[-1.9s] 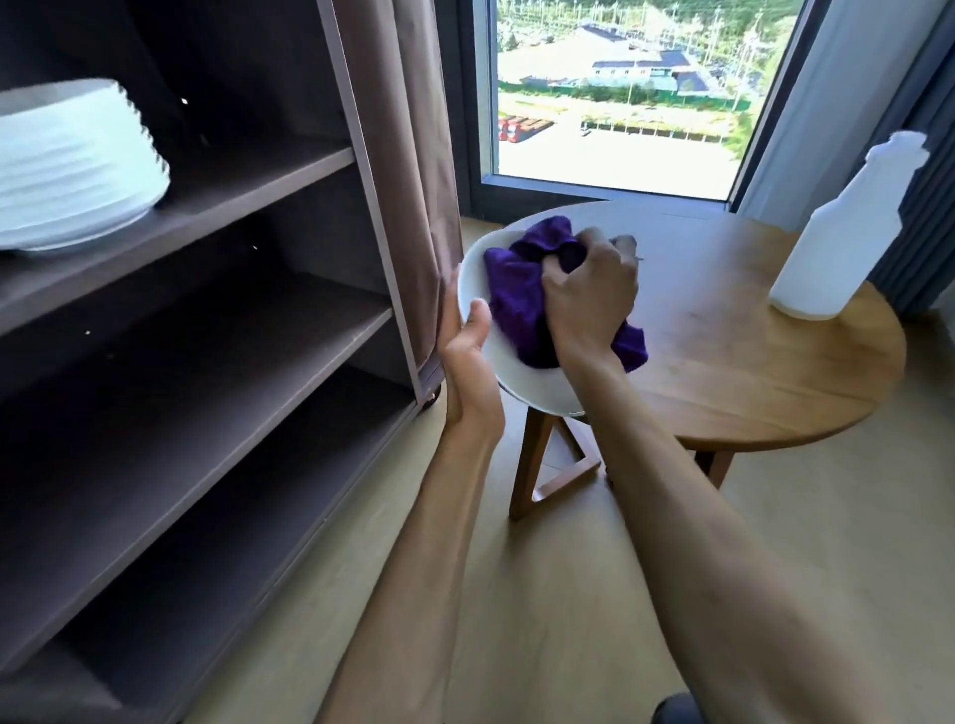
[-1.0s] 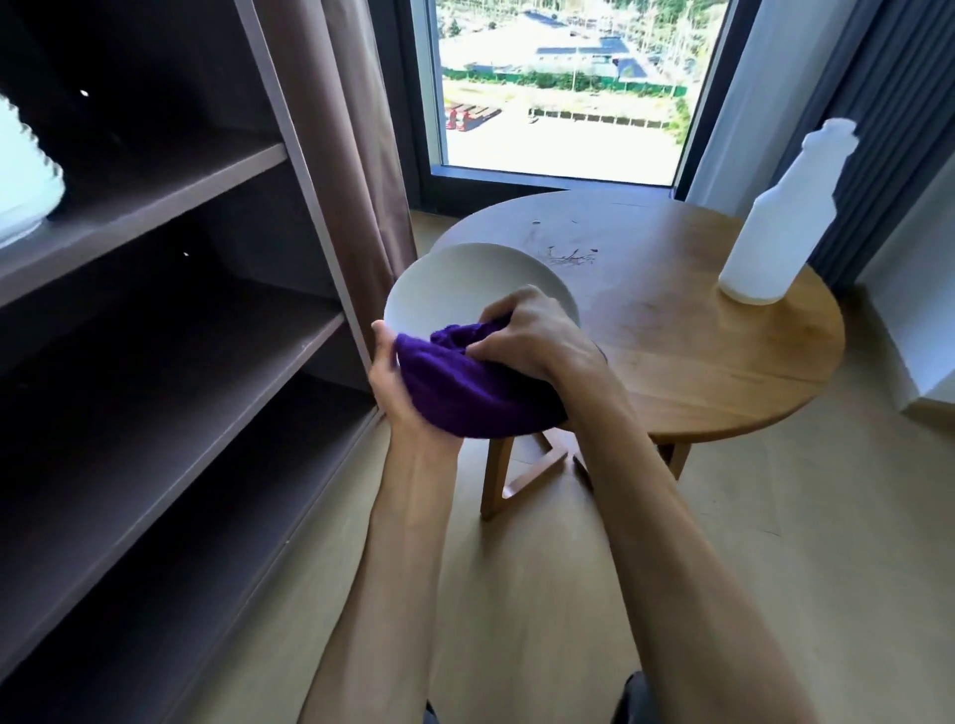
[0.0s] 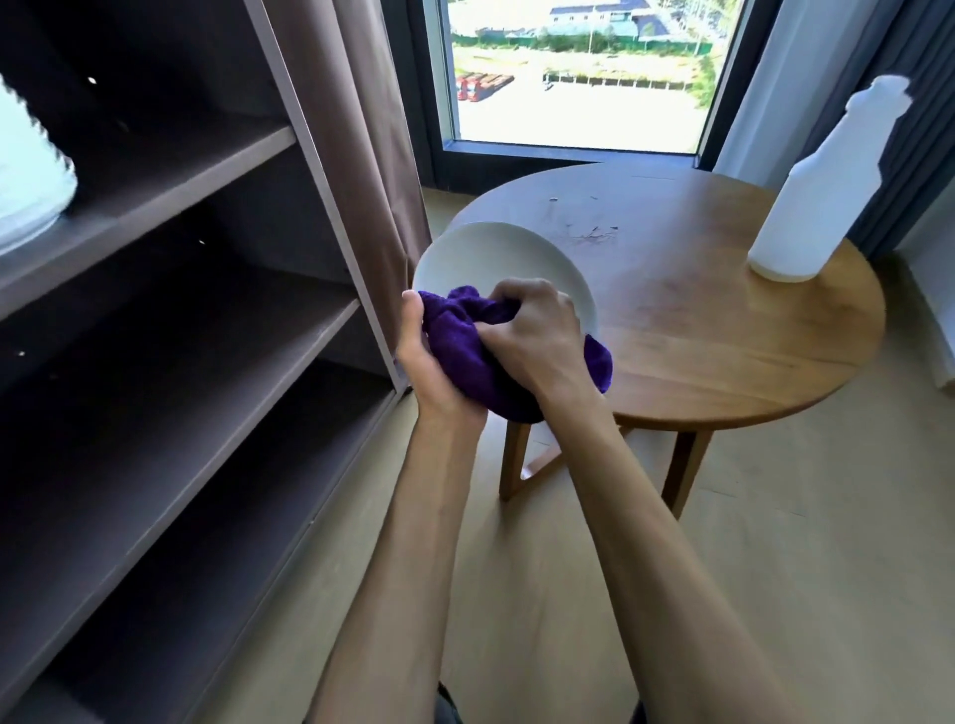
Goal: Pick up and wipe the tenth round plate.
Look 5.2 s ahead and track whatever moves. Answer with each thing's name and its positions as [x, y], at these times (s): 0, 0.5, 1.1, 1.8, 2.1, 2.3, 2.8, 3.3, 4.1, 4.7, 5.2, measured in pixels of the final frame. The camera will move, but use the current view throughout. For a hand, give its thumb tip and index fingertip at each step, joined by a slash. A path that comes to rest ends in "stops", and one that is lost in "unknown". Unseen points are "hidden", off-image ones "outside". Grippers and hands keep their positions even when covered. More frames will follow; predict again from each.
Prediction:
white round plate: [504, 306] [565, 351] [502, 354] [526, 363] [503, 366] [479, 346] [459, 330] [506, 300] [534, 283] [579, 304] [546, 306]
purple cloth: [489, 355] [548, 307] [522, 397] [493, 362] [601, 254] [639, 284] [540, 357] [594, 309] [614, 301] [682, 217] [669, 274]
left hand: [419, 292]/[479, 301] [483, 320]/[526, 305] [428, 351]/[474, 338] [424, 324]/[471, 311] [440, 357]/[460, 341] [414, 348]/[433, 330] [435, 346]/[418, 327] [479, 362]/[463, 304] [559, 399]/[522, 291] [589, 349]/[577, 307] [455, 303]/[500, 286]
right hand: [478, 323]/[484, 323] [565, 254]/[580, 241] [534, 364]/[538, 346] [470, 308]/[484, 312] [668, 186]/[665, 205] [672, 183]/[683, 209] [533, 287]/[523, 270] [570, 325]/[587, 308] [589, 296]/[613, 294] [706, 183]/[657, 195] [675, 234]/[618, 252]

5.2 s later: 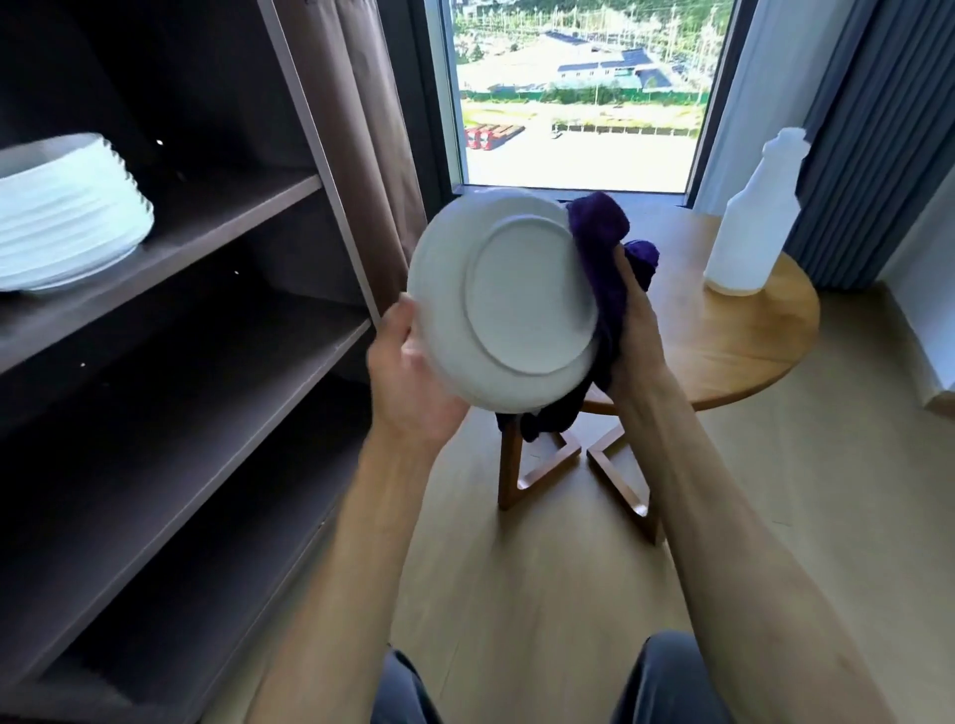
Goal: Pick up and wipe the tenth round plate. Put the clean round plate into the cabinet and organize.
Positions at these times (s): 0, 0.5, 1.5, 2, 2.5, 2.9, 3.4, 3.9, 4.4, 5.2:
white round plate: [507, 300] [515, 315] [521, 329] [511, 303] [519, 244] [530, 278] [454, 234] [172, 148] outside outside
purple cloth: [604, 276] [601, 293] [588, 305] [564, 275] [630, 299] [612, 332] [624, 332] [624, 332] hidden hidden
stack of white round plates: [67, 212] [67, 212] [67, 212] [67, 212] [67, 212] [67, 212] [67, 212] [67, 212] [67, 212] outside
left hand: [431, 290]/[473, 287] [478, 294]/[483, 285] [498, 299]/[477, 305] [495, 293]/[479, 286] [547, 260]/[526, 258] [565, 317]/[556, 318] [474, 285]/[445, 249] [190, 183]/[15, 124] outside outside
right hand: [600, 244]/[569, 262] [587, 260]/[576, 271] [545, 328]/[544, 328] [570, 274]/[552, 286] [632, 272]/[614, 283] [631, 287]/[657, 306] [519, 233]/[520, 209] [282, 118]/[284, 125] [17, 81]/[96, 88] [31, 128]/[81, 116]

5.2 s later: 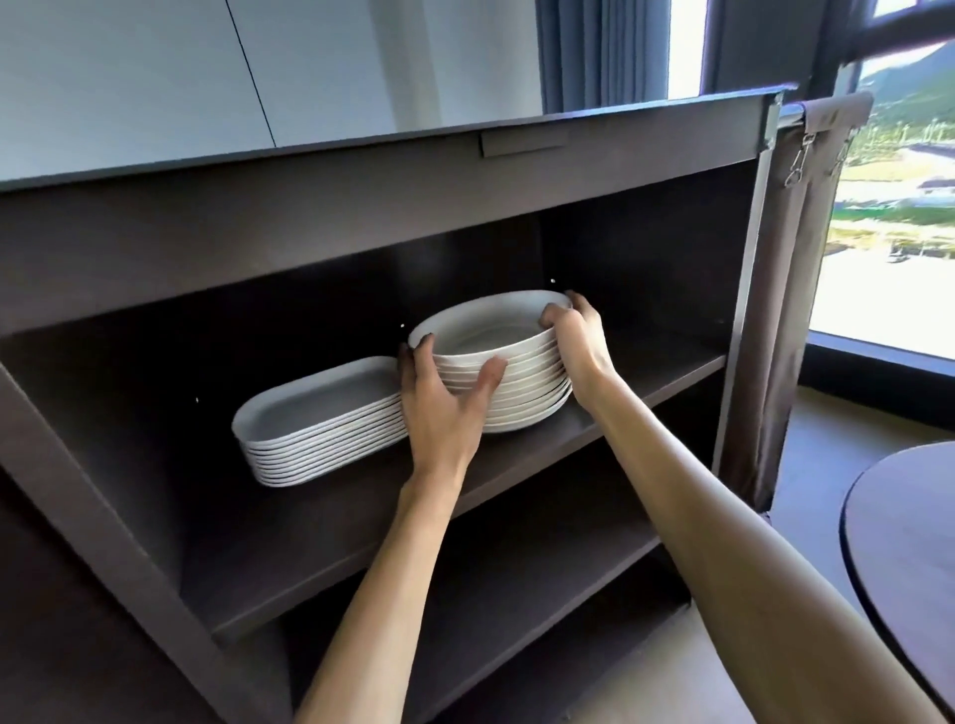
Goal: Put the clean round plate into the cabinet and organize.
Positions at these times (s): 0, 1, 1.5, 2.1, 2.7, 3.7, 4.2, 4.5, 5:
white round plate: [491, 327] [491, 319] [478, 302] [441, 294] [437, 291] stops
stack of white round plates: [495, 373] [514, 357] [506, 323] [461, 316] [451, 315] [439, 321] stops
stack of white oval dishes: [325, 421] [325, 421] [325, 421] [325, 421] [325, 421] [329, 408] [297, 386] [291, 376] [285, 371]
left hand: [505, 356]/[433, 334] [526, 402]/[438, 338] [504, 372]/[430, 313] [462, 363]/[399, 307] [452, 357]/[393, 304] [355, 440]/[292, 411] [319, 415]/[263, 396] [305, 404]/[247, 382] [300, 400]/[250, 388]
right hand: [540, 317]/[559, 295] [564, 297]/[538, 307] [542, 282]/[522, 287] [499, 279]/[484, 283] [481, 292]/[488, 278] [370, 427]/[368, 374] [343, 399]/[337, 364] [339, 392]/[339, 347] [368, 354]/[360, 338]

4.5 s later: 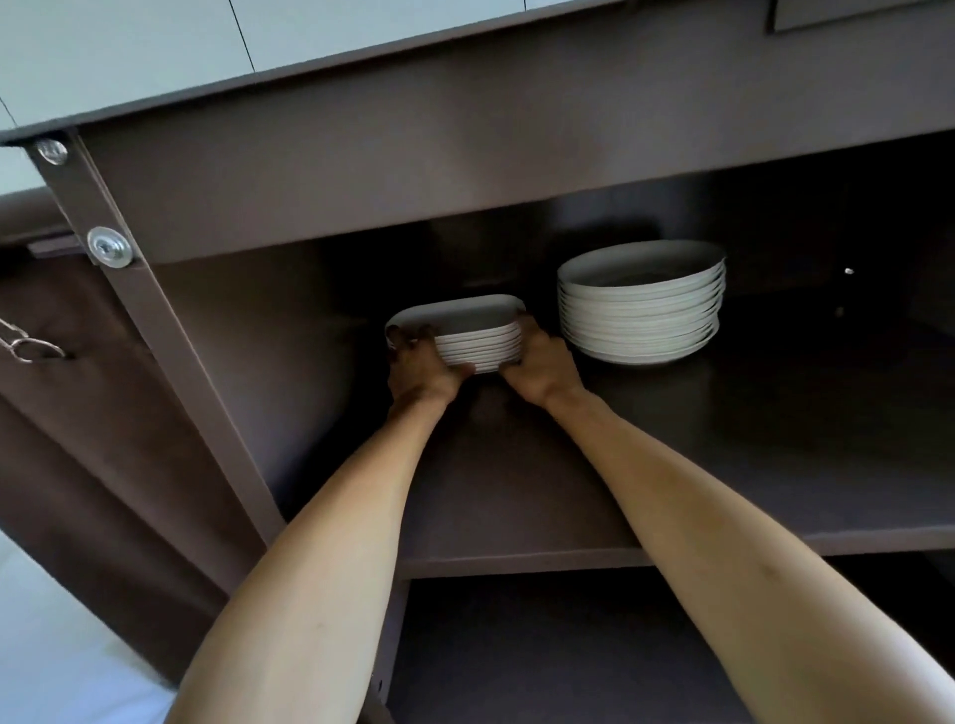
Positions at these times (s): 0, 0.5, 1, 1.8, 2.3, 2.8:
white round plate: [642, 267] [642, 267] [643, 263] [594, 274] stops
stack of white round plates: [642, 303] [642, 303] [641, 303] [594, 309] [586, 310] [582, 310]
left hand: [471, 365]/[427, 329] [469, 359]/[430, 335] [629, 341]/[579, 262] [589, 344]/[546, 285] [474, 355]/[421, 317] [490, 352]/[441, 304]
right hand: [504, 361]/[518, 312] [541, 328]/[538, 307] [711, 270]/[736, 264] [621, 335]/[668, 274] [595, 355]/[624, 260] [592, 346]/[609, 262]

